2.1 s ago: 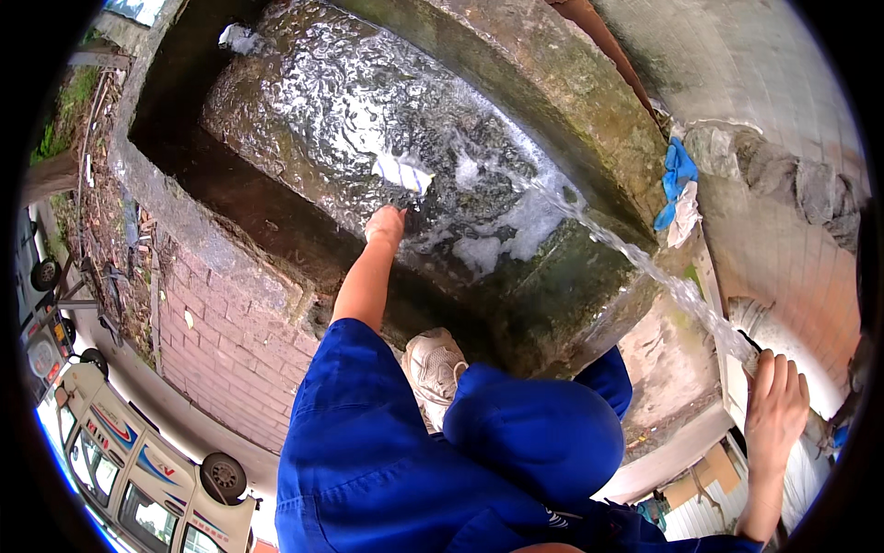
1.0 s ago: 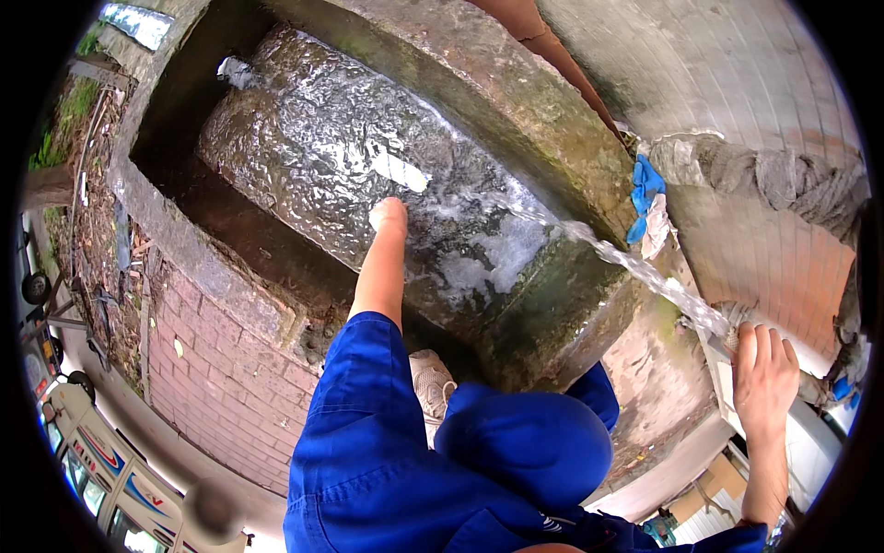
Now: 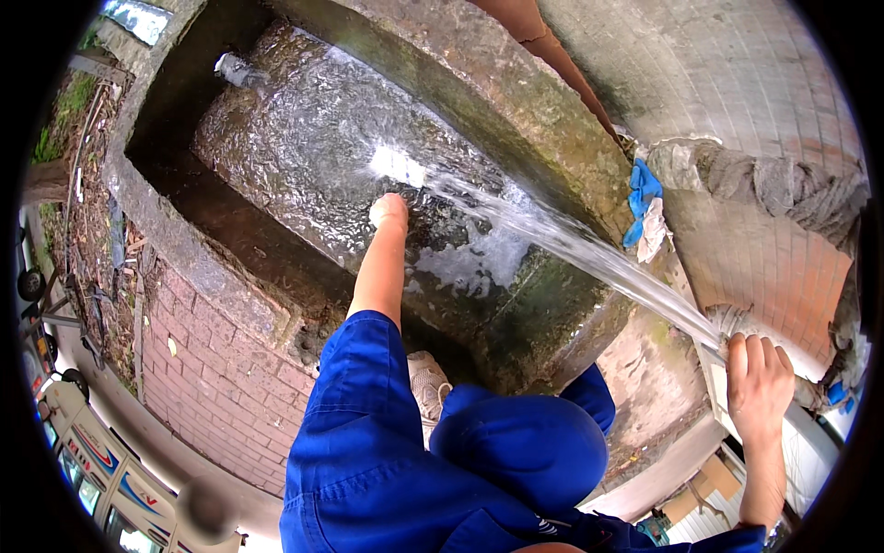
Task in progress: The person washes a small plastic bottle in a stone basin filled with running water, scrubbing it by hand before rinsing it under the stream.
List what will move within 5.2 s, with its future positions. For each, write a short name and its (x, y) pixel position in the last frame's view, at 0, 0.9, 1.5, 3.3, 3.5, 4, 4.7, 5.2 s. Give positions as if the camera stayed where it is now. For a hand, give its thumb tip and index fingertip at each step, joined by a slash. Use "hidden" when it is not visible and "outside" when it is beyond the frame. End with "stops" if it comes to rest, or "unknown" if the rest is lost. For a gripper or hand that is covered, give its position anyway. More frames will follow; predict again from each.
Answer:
small white paint roller: (398, 167) (401, 169) (397, 172) (390, 187) stops
left hand: (404, 202)/(395, 207) (409, 204)/(394, 210) (405, 208)/(393, 214) (398, 222)/(389, 228) stops
right hand: (742, 357)/(745, 340) (740, 359)/(742, 348) (738, 362)/(742, 349) (736, 369)/(739, 361) stops

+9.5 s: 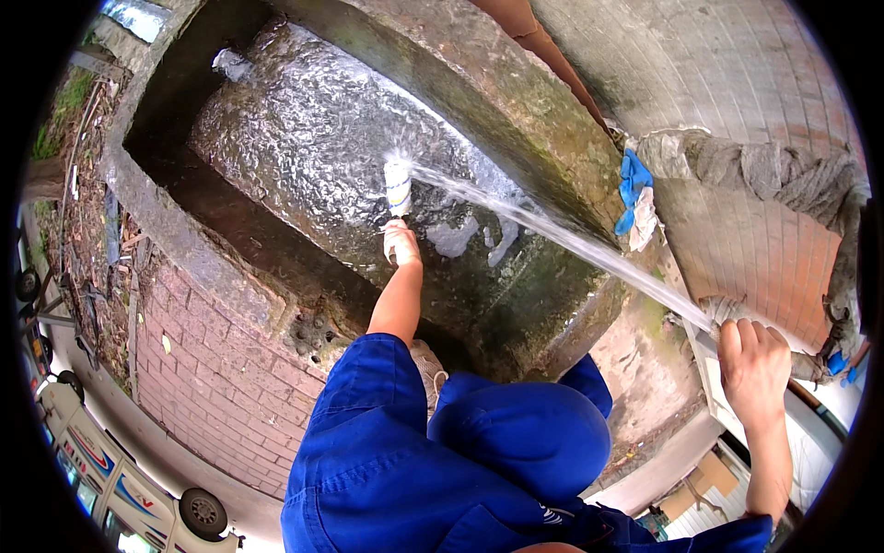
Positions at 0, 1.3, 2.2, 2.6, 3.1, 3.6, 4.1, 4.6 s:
left hand: (386, 232)/(382, 227) (415, 235)/(404, 225) (416, 232)/(406, 220) (417, 234)/(406, 222) (416, 234)/(404, 221) (415, 234)/(404, 220) (416, 235)/(405, 220) (418, 227)/(407, 217)

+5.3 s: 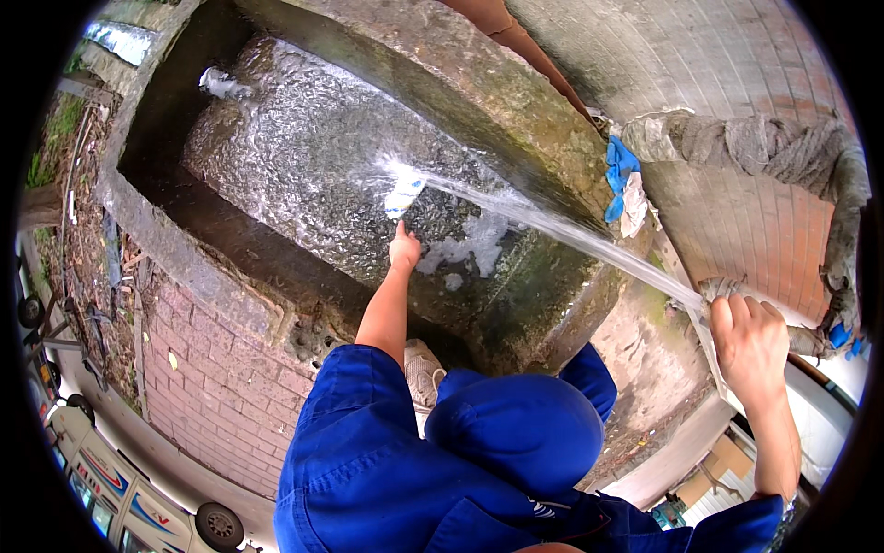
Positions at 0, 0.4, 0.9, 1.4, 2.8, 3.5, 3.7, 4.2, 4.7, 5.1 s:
small white paint roller: (403, 194) (407, 196) (403, 193) (405, 192) (404, 191) (416, 199) stops
left hand: (411, 233)/(398, 220) (416, 240)/(401, 224) (410, 235)/(397, 222) (412, 231)/(401, 222) (424, 239)/(420, 233) (436, 239)/(418, 225) stops

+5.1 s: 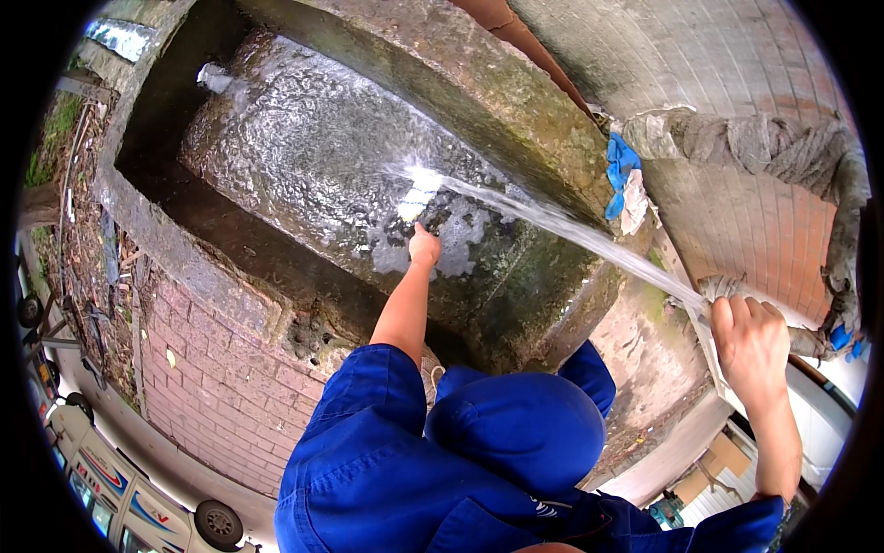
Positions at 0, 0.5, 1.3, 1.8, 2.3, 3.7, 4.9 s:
small white paint roller: (418, 196) (420, 197) (444, 201) (446, 204) (466, 210) (496, 229) (513, 241)
left hand: (431, 238)/(413, 224) (431, 241)/(413, 224) (438, 256)/(428, 235) (437, 276)/(429, 252) (460, 282)/(465, 272) (523, 231)/(529, 237) (513, 234)/(516, 244)
right hand: (728, 320)/(732, 324) (728, 321)/(732, 323) (590, 319)/(586, 294) (511, 237)/(499, 241) (504, 235)/(494, 232) (527, 244)/(519, 244) (685, 253)/(684, 245)

